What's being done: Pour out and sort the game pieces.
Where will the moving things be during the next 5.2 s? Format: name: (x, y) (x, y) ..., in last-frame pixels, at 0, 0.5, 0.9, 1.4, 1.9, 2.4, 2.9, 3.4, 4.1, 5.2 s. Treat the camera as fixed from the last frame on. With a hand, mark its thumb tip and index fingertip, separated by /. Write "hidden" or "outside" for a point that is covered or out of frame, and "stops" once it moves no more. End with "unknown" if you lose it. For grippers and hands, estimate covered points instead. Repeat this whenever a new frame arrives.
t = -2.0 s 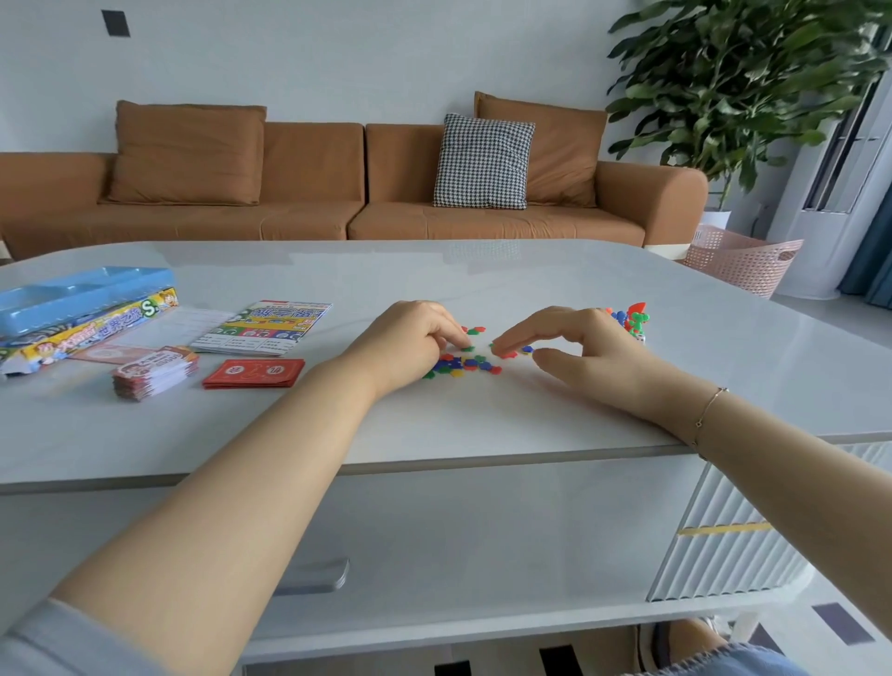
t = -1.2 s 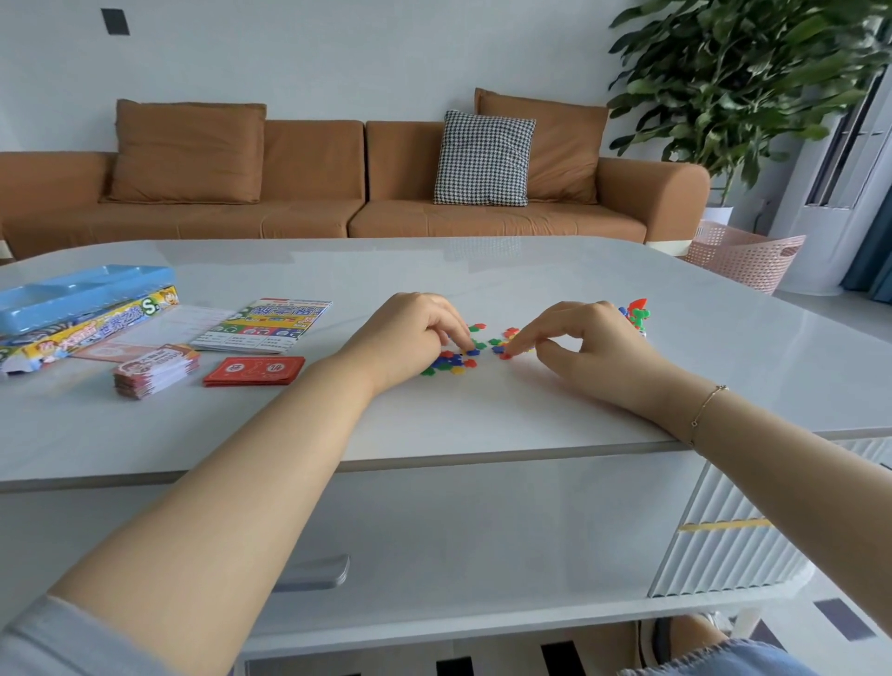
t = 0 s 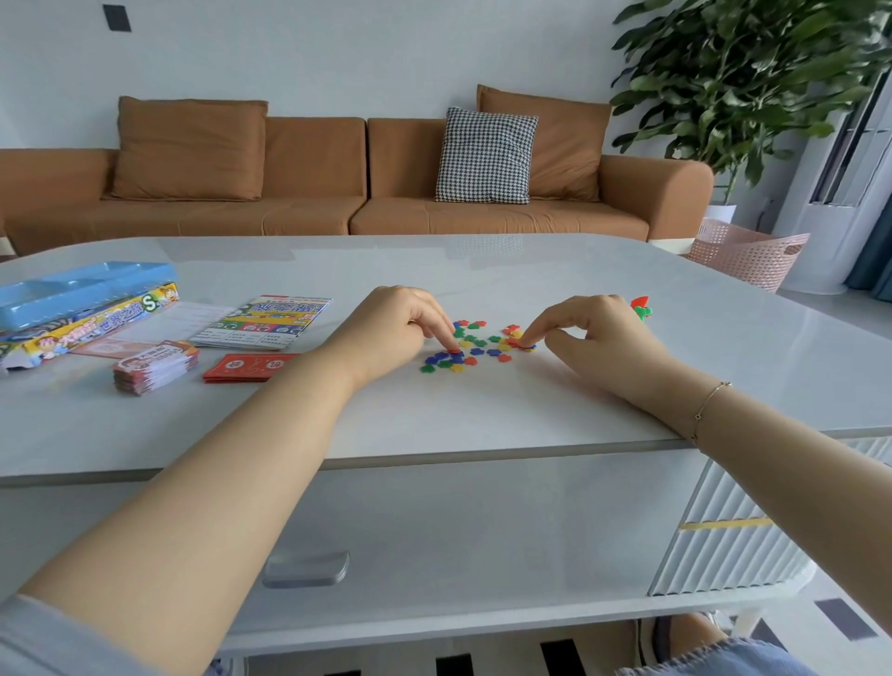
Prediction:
pile of small colored discs: (477, 347) (477, 344) (480, 344) (478, 343) (471, 343) (464, 340) (462, 343) (477, 341) (512, 329) hidden
left hand: (396, 332)/(456, 344) (403, 332)/(464, 339) (411, 331)/(467, 339) (409, 331)/(464, 337) (394, 328)/(445, 343) (399, 333)/(448, 342) (396, 335)/(444, 341) (426, 351)/(460, 326) (532, 331)/(512, 305) (641, 311)/(608, 329)
right hand: (553, 329)/(519, 338) (540, 346)/(497, 330) (562, 327)/(520, 334) (563, 336)/(515, 330) (536, 355)/(492, 349) (521, 346)/(479, 354) (517, 360)/(468, 354) (527, 328)/(496, 328) (638, 272)/(605, 262) (749, 285)/(709, 280)

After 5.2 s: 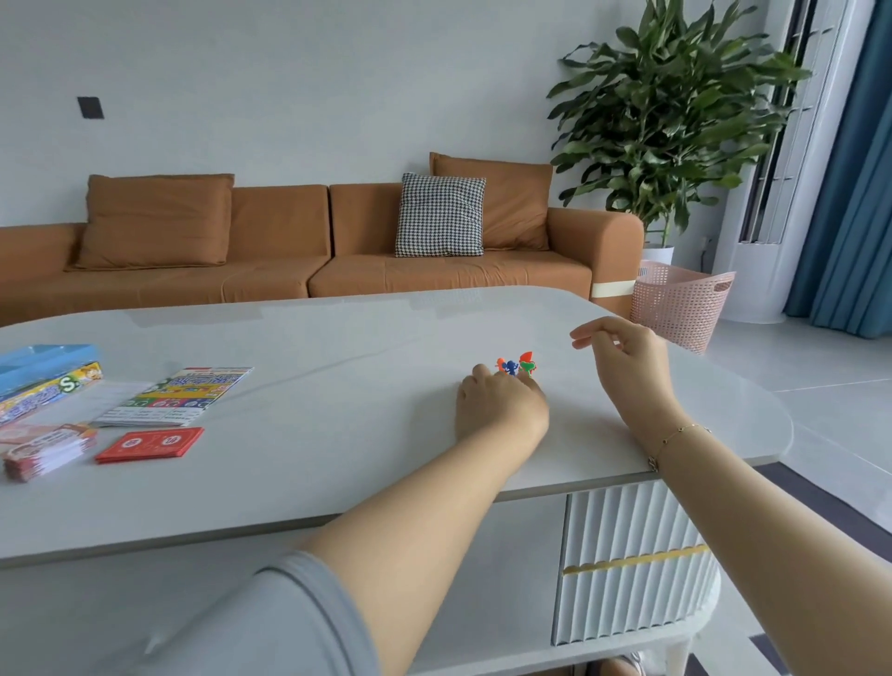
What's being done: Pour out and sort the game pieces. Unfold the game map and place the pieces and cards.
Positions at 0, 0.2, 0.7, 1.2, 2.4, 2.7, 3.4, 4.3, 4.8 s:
colorful paper game map: (177, 394) (177, 394) (177, 394) (177, 394) (285, 352) (296, 351) (322, 317) (329, 352) (324, 368)
left hand: (514, 367)/(497, 383) (507, 360)/(499, 379) (462, 367)/(482, 367) (302, 357)/(330, 356) (260, 330)/(269, 338) (274, 313)/(284, 323) (275, 311)/(284, 312) (265, 337)/(264, 359) (276, 322)/(286, 321)
right hand: (604, 339)/(571, 337) (607, 340)/(572, 338) (601, 341)/(567, 341) (411, 349)/(388, 358) (319, 354)/(324, 306) (319, 332)/(312, 327) (375, 308)/(366, 320) (363, 283)/(367, 314) (326, 312)/(362, 318)

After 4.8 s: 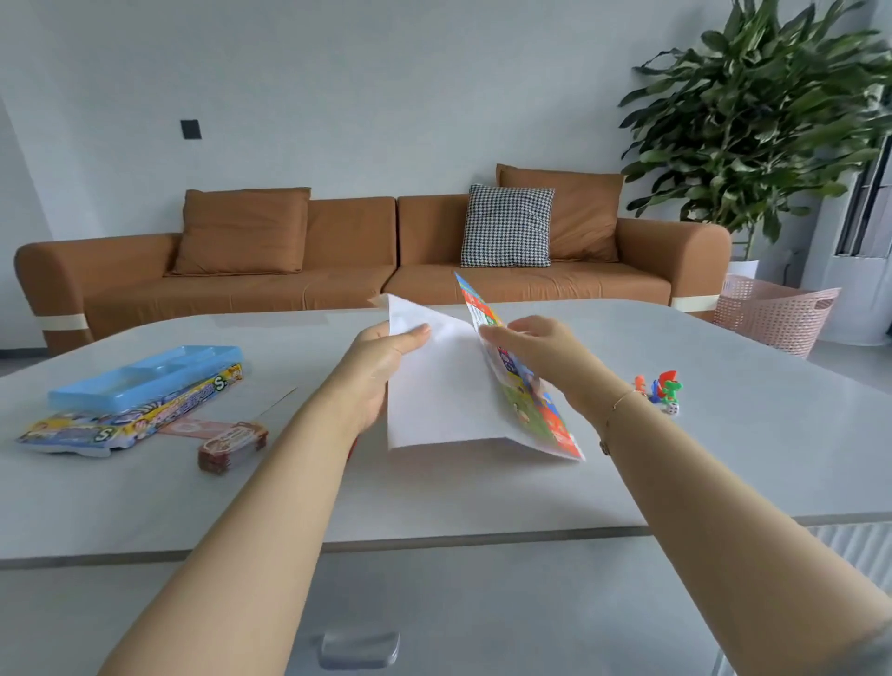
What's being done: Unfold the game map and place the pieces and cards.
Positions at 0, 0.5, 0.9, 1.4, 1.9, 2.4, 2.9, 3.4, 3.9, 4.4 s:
colorful paper game map: (474, 379) (462, 363) (456, 341) (449, 283) (460, 257) (450, 303) (413, 285) (481, 295) (432, 344) (462, 378)
left hand: (431, 332)/(439, 331) (442, 327)/(454, 325) (368, 308)/(359, 294) (335, 279)/(359, 266) (334, 271)/(364, 248) (357, 292)/(350, 337) (371, 328)/(367, 309) (395, 297)/(410, 315) (429, 351)/(437, 346) (434, 393)/(432, 384)
right hand: (480, 324)/(501, 330) (497, 339)/(487, 355) (563, 332)/(562, 353) (581, 279)/(563, 287) (579, 274)/(562, 253) (578, 287)/(570, 285) (567, 270)/(512, 302) (540, 338)/(529, 328) (509, 354)/(530, 339) (559, 385)/(560, 394)

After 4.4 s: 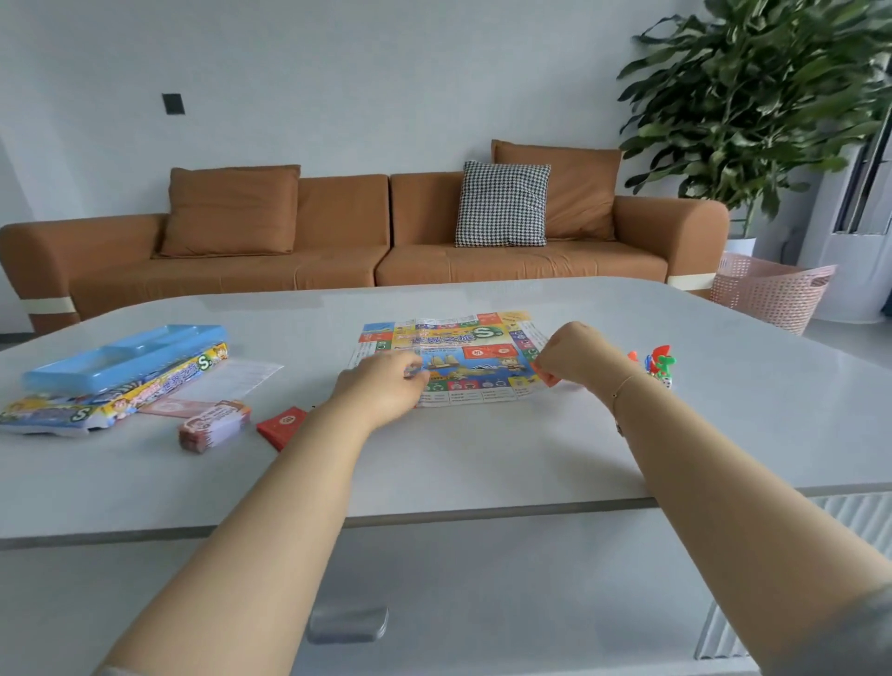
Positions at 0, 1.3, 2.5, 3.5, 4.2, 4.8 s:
red pawn: (661, 353) (664, 352) (568, 351) (573, 358) stops
green pawn: (665, 364) (669, 367) (574, 368) stops
blue pawn: (651, 364) (659, 364) (536, 361) (570, 378) stops
orange pawn: (633, 357) (642, 367) hidden (557, 383) (556, 382) (551, 375)
left hand: (423, 370)/(421, 361) (651, 348)/(643, 346) (523, 353)/(527, 359) (560, 374)/(560, 377) (550, 384)/(560, 383) (537, 380)/(552, 379)
right hand: (551, 361)/(551, 370) (664, 356)/(668, 343) (572, 353)/(569, 351) (603, 332)/(586, 338) stops

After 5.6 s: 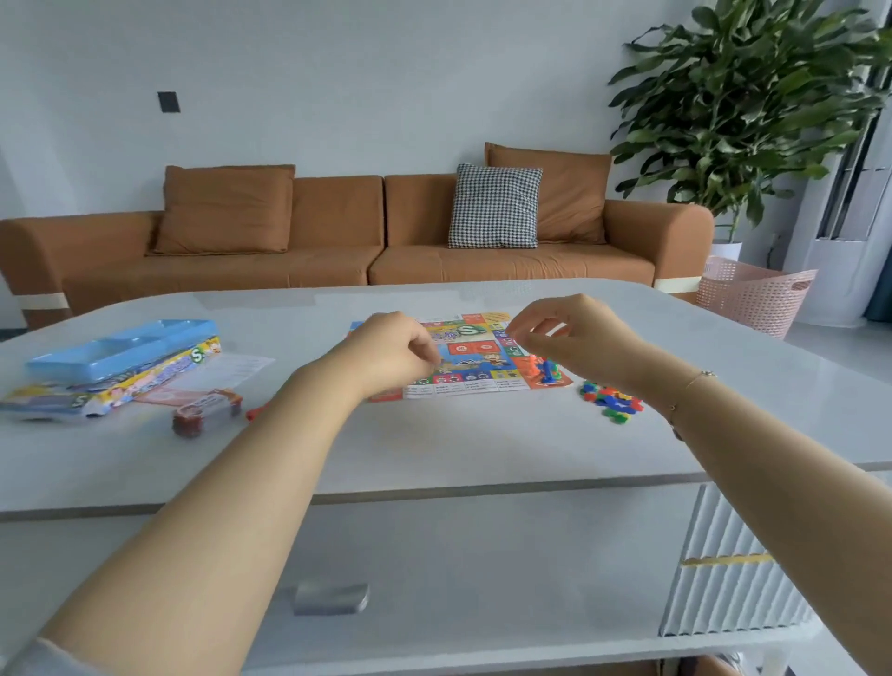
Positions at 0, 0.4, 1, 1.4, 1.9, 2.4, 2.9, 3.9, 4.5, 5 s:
deck of red cards: (255, 414) (255, 414) (319, 437) (363, 449) (368, 454) (393, 400) (404, 393) (475, 336) (474, 345) (480, 337)
left hand: (429, 365)/(442, 366) (266, 390)/(292, 386) (331, 427)/(296, 411) (367, 440)/(367, 417) (380, 461)/(368, 456) (385, 395)/(382, 382) (385, 390)/(384, 398) (406, 366)/(416, 360) (405, 368)/(419, 360) (418, 359)/(428, 361)
right hand: (522, 332)/(506, 335) (398, 384)/(403, 391) (326, 429)/(346, 419) (371, 460)/(398, 440) (396, 465)/(387, 438) (426, 411)/(422, 402) (427, 405)/(423, 401) (466, 322)/(457, 320) (457, 338)/(449, 339) (501, 289)/(474, 302)

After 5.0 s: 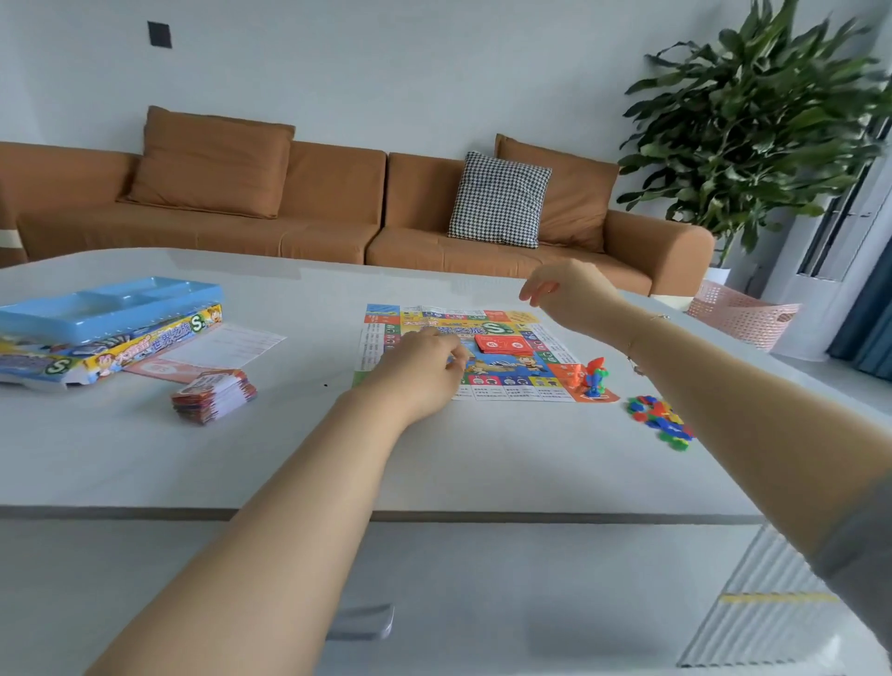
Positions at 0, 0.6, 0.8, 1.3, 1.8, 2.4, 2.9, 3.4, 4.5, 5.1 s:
red pawn: (595, 365) (595, 365) (595, 365) (595, 365) (595, 365) (595, 365) (595, 365) hidden (627, 338) (615, 353)
left hand: (459, 356)/(465, 359) (496, 382)/(504, 381) (499, 381)/(512, 378) (527, 378)/(532, 372) (434, 348)/(449, 343) (424, 367)/(443, 361) (459, 363)/(481, 362) (474, 376)/(491, 375) stops
right hand: (552, 290)/(520, 300) (693, 358)/(662, 355) (696, 381)/(662, 382) (683, 391)/(676, 388) (542, 314)/(535, 313) (489, 336)/(489, 326) (669, 352)/(646, 350) (679, 384)/(654, 374) (632, 341)/(636, 339) (620, 356)/(611, 348)

